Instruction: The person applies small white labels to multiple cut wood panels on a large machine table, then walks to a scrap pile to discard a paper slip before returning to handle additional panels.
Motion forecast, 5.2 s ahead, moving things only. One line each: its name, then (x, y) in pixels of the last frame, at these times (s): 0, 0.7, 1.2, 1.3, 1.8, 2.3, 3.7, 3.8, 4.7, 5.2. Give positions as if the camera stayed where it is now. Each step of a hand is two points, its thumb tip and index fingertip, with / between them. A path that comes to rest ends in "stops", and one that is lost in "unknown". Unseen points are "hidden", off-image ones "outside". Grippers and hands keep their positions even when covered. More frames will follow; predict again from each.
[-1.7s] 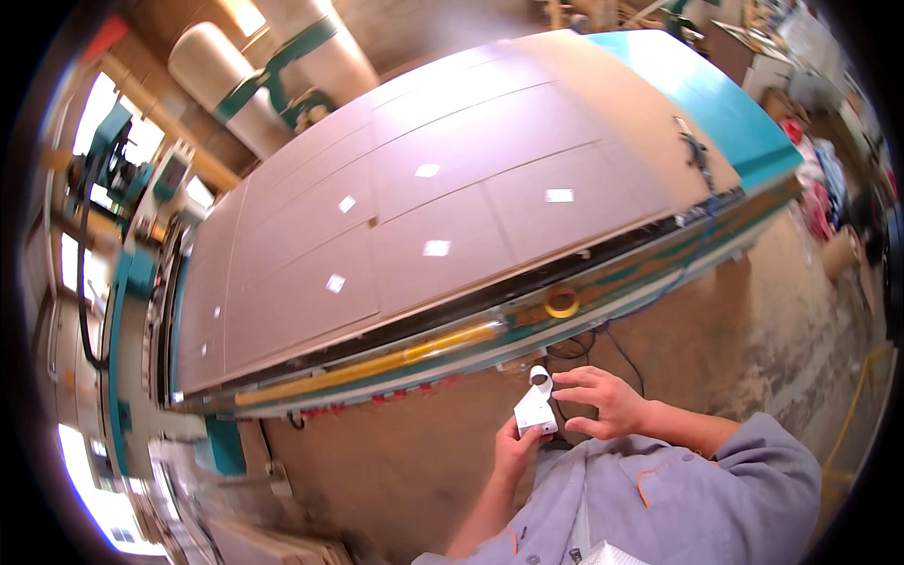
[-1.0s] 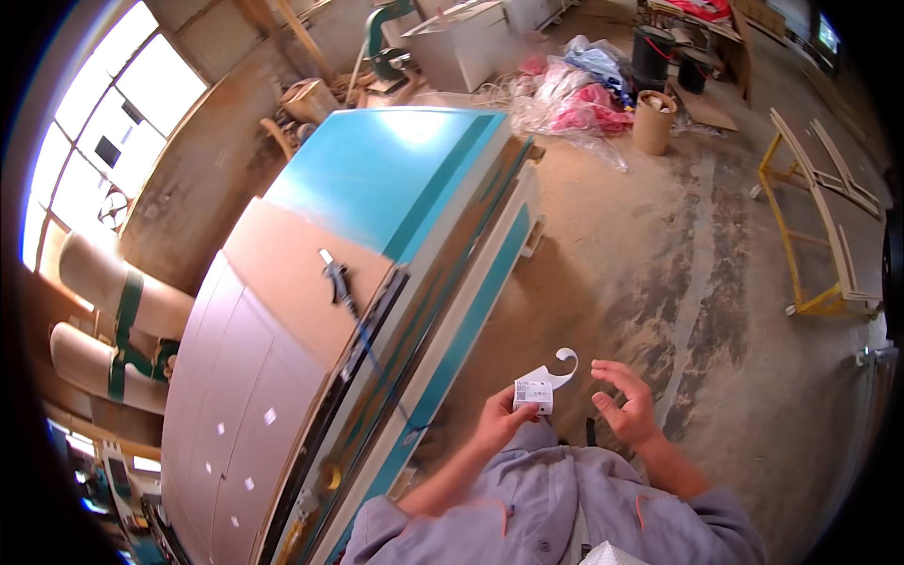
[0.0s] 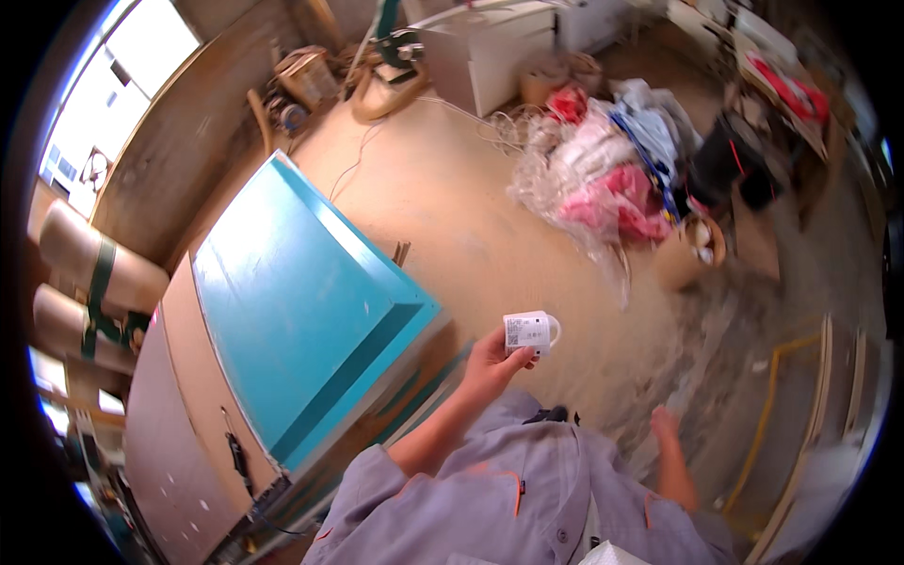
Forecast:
curled strip of printed labels: (527, 332) (440, 110) (350, 99) (338, 102) (265, 103) (206, 140) (164, 268) (165, 271) (154, 295) (141, 300)
small white label: hidden hidden hidden hidden hidden hidden (142, 318) (145, 325) (161, 359) (160, 361)
left hand: (529, 348)/(532, 331) (445, 112)/(444, 110) (355, 97)/(352, 99) (342, 99)/(340, 101) (269, 100)/(267, 103) (209, 135)/(206, 140) (163, 266)/(165, 268) (164, 267)/(166, 269) (151, 293)/(155, 296) (140, 299)/(142, 303)
right hand: (655, 417)/(652, 417) (606, 243)/(605, 246) (444, 71)/(445, 73) (411, 66)/(412, 68) (373, 103)/(375, 103) (223, 115)/(221, 117) (145, 317)/(145, 317) (146, 326)/(146, 326) (167, 356)/(167, 362) (143, 328)/(142, 330)

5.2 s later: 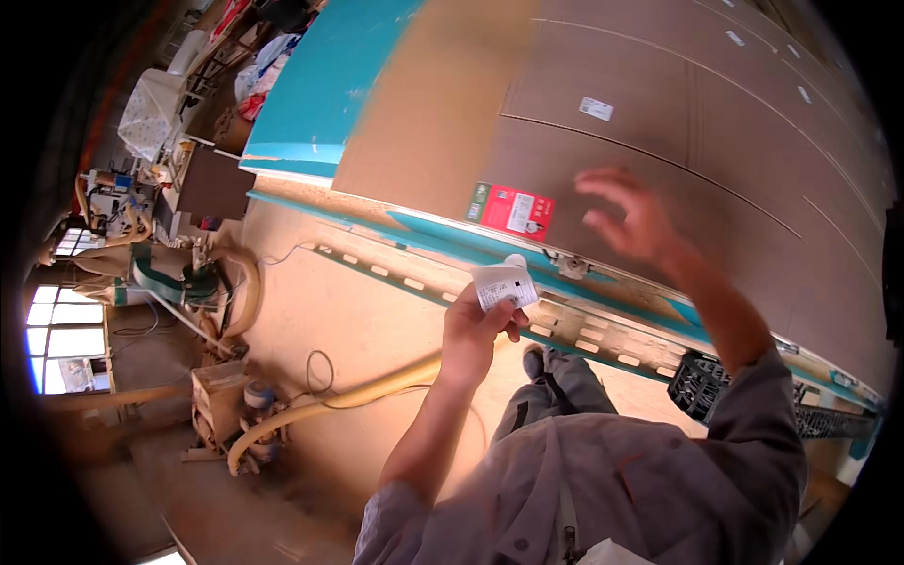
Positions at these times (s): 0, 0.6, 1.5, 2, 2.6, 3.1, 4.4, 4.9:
curled strip of printed labels: (504, 287) (638, 322) (673, 309) (689, 318) (733, 381) (760, 377) (813, 353) (818, 354)
small white label: hidden hidden hidden hidden hidden (838, 266) (842, 207) (846, 215)
left hand: (508, 302)/(513, 281) (646, 318)/(641, 318) (674, 314)/(669, 303) (691, 311)/(686, 313) (732, 387)/(727, 383) (759, 385)/(758, 379) (815, 358)/(809, 345) (823, 355)/(813, 349)
right hand: (594, 223)/(586, 189) (663, 325)/(663, 314) (743, 166)/(744, 157) (752, 216)/(753, 191) (742, 400)/(743, 389) (834, 263)/(828, 261) (845, 209)/(843, 203) (837, 220)/(840, 203)

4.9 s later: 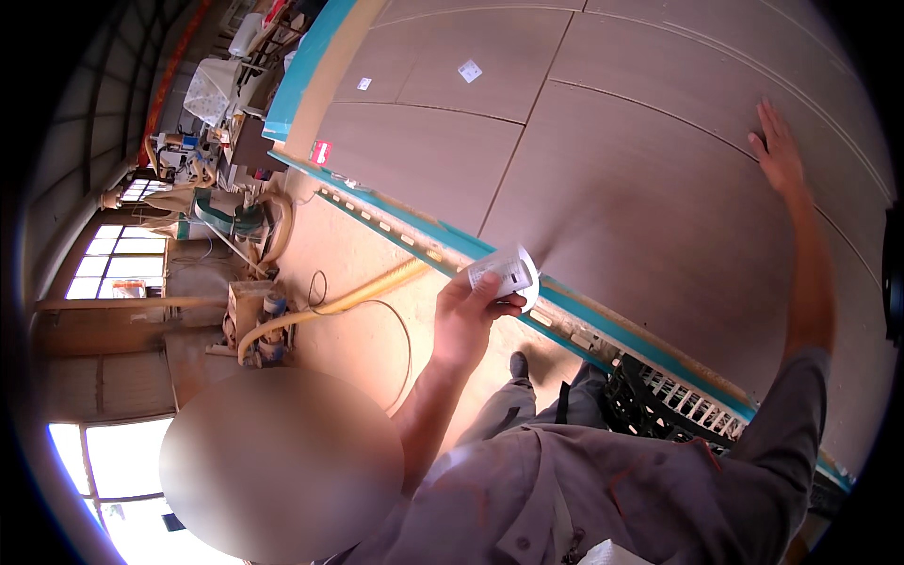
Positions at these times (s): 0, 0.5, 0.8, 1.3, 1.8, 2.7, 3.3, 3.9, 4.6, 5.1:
curled strip of printed labels: (501, 274) (522, 310) (563, 376) (729, 438) (797, 317) (793, 320) (798, 383) (456, 448) (391, 360) (361, 302)
small white label: hidden hidden hidden hidden hidden hidden hidden hidden (406, 184) (441, 180)
left hand: (489, 271)/(506, 267) (504, 297)/(526, 295) (554, 372)/(576, 369) (725, 444)/(729, 434) (798, 318)/(789, 316) (794, 331)/(784, 326) (798, 373)/(793, 375) (463, 452)/(468, 442) (388, 365)/(389, 356) (358, 306)/(362, 301)
right hand: (758, 136)/(763, 108) (619, 298)/(623, 261) (573, 413)/(579, 399) (742, 454)/(743, 446) unknown

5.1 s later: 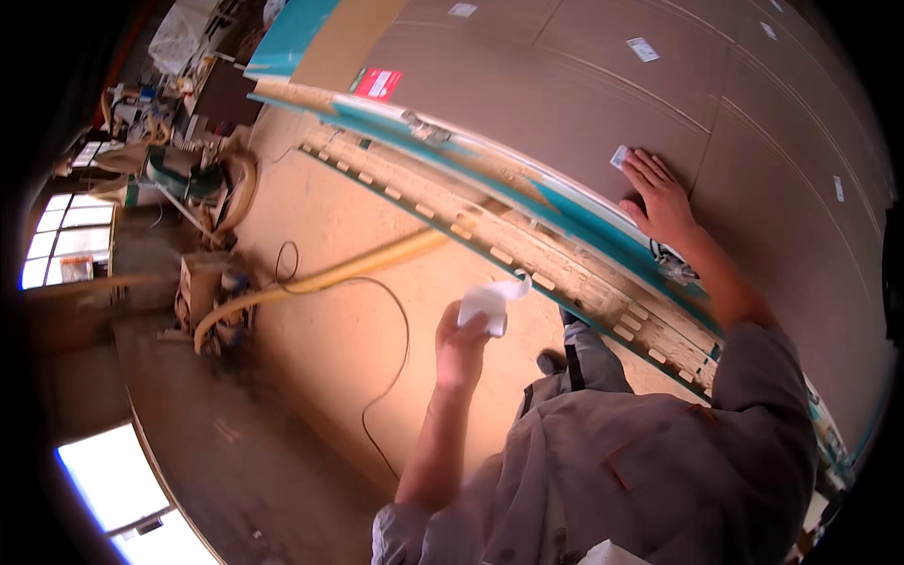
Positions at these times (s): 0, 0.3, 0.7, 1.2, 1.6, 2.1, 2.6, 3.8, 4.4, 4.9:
curled strip of printed labels: (483, 309) (488, 322) (550, 376) (646, 414) (748, 396) (754, 390) (771, 417) (816, 492) (837, 459) (818, 457)
small white label: hidden hidden hidden hidden hidden (804, 312) hidden (817, 336) stops
left hand: (480, 316)/(482, 308) (483, 320)/(487, 319) (538, 372)/(549, 374) (651, 413)/(649, 404) (742, 397)/(744, 386) (747, 413)/(754, 393) (777, 419)/(769, 409) (806, 500)/(814, 489) (829, 471)/(836, 462) (814, 465)/(817, 456)
right hand: (624, 195)/(624, 164) (643, 235)/(643, 196) (561, 410)/(559, 404) (676, 406)/(672, 397) (763, 399)/(759, 391) (795, 300)/(796, 299) (793, 345)/(807, 319) (814, 500)/(818, 504) unknown

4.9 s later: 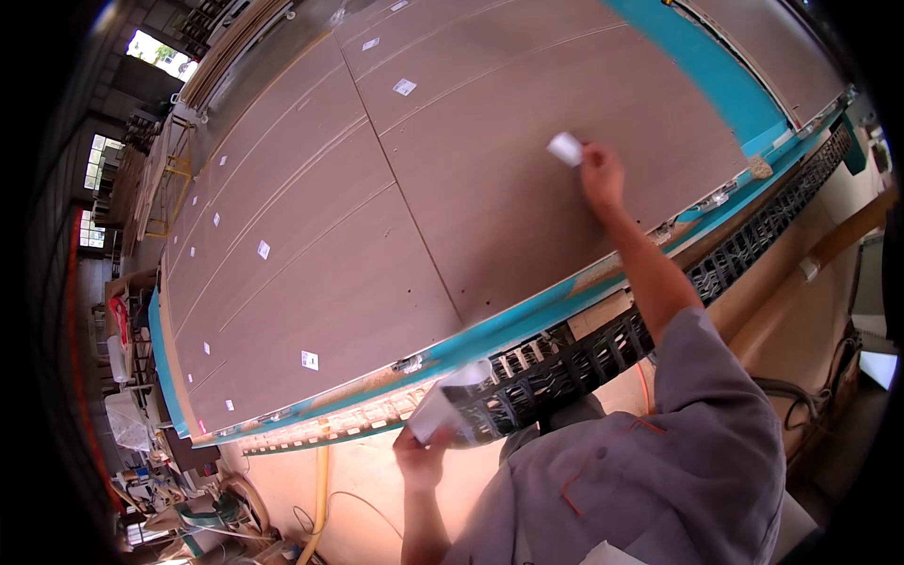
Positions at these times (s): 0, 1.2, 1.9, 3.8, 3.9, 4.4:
curled strip of printed labels: (434, 415) (306, 560) (256, 547) (162, 453) (160, 442) (145, 404)
small white label: (566, 148) outside hidden hidden hidden hidden
left hand: (443, 426)/(439, 413) (305, 561)/(313, 553) (261, 548)/(260, 543) (167, 461)/(165, 456) (163, 450)/(160, 445) (147, 407)/(145, 399)
right hand: (578, 161)/(574, 158) (296, 561)/(299, 557) (241, 541)/(247, 544) (154, 439)/(156, 439) (153, 426)/(155, 427) (144, 403)/(143, 401)

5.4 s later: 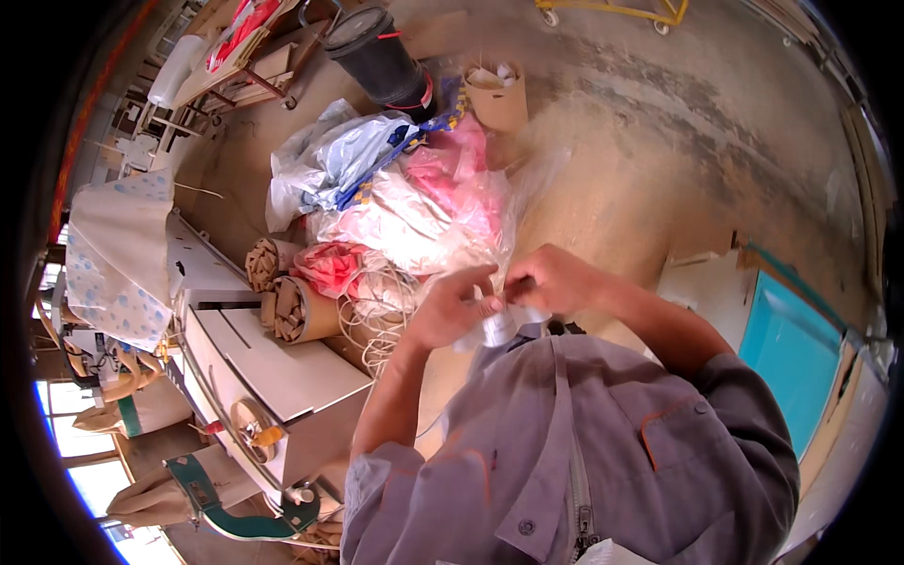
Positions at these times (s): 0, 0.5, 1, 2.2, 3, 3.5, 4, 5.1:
curled strip of printed labels: (494, 314) (476, 148) (422, 147) (480, 154) (574, 61) (616, 25) (777, 119) (857, 353)
long white backing paper strip: (520, 319) (490, 165) (455, 46) (514, 71) (500, 59) hidden hidden hidden
left hand: (498, 303)/(491, 274) (488, 154)/(487, 166) (413, 137)/(420, 143) (463, 152)/(476, 156) (442, 132)/(445, 140) (617, 17)/(611, 14) (771, 90)/(773, 89) (842, 202)/(840, 201)
right hand: (518, 298)/(511, 293) (496, 141)/(497, 141) (498, 3)/(497, 4) (547, 79)/(551, 81) (546, 95)/(546, 95) (623, 19)/(620, 21) (778, 128)/(780, 134) (858, 343)/(852, 364)

